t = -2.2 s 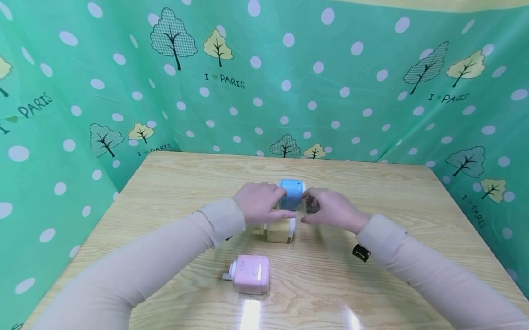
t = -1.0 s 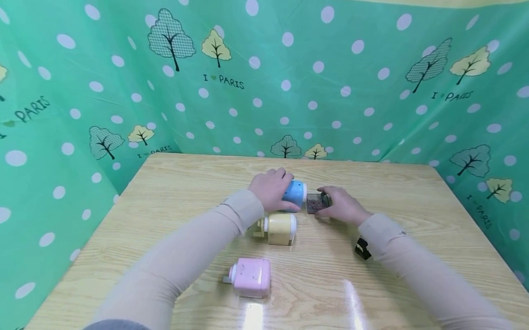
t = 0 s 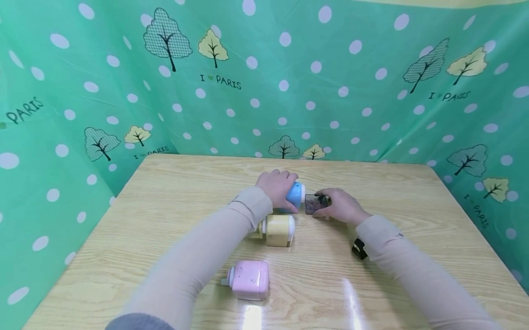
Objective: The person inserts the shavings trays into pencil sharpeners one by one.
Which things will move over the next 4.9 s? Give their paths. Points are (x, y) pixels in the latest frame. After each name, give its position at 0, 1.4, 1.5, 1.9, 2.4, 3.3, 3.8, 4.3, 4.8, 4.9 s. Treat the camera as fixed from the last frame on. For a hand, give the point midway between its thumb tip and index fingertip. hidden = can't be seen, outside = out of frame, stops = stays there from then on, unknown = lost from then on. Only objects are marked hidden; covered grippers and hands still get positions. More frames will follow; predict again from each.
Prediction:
right hand: (312, 204) (309, 204) (308, 204) (306, 204) (302, 204) (302, 204) (301, 203) (299, 203) (301, 201) (303, 201)

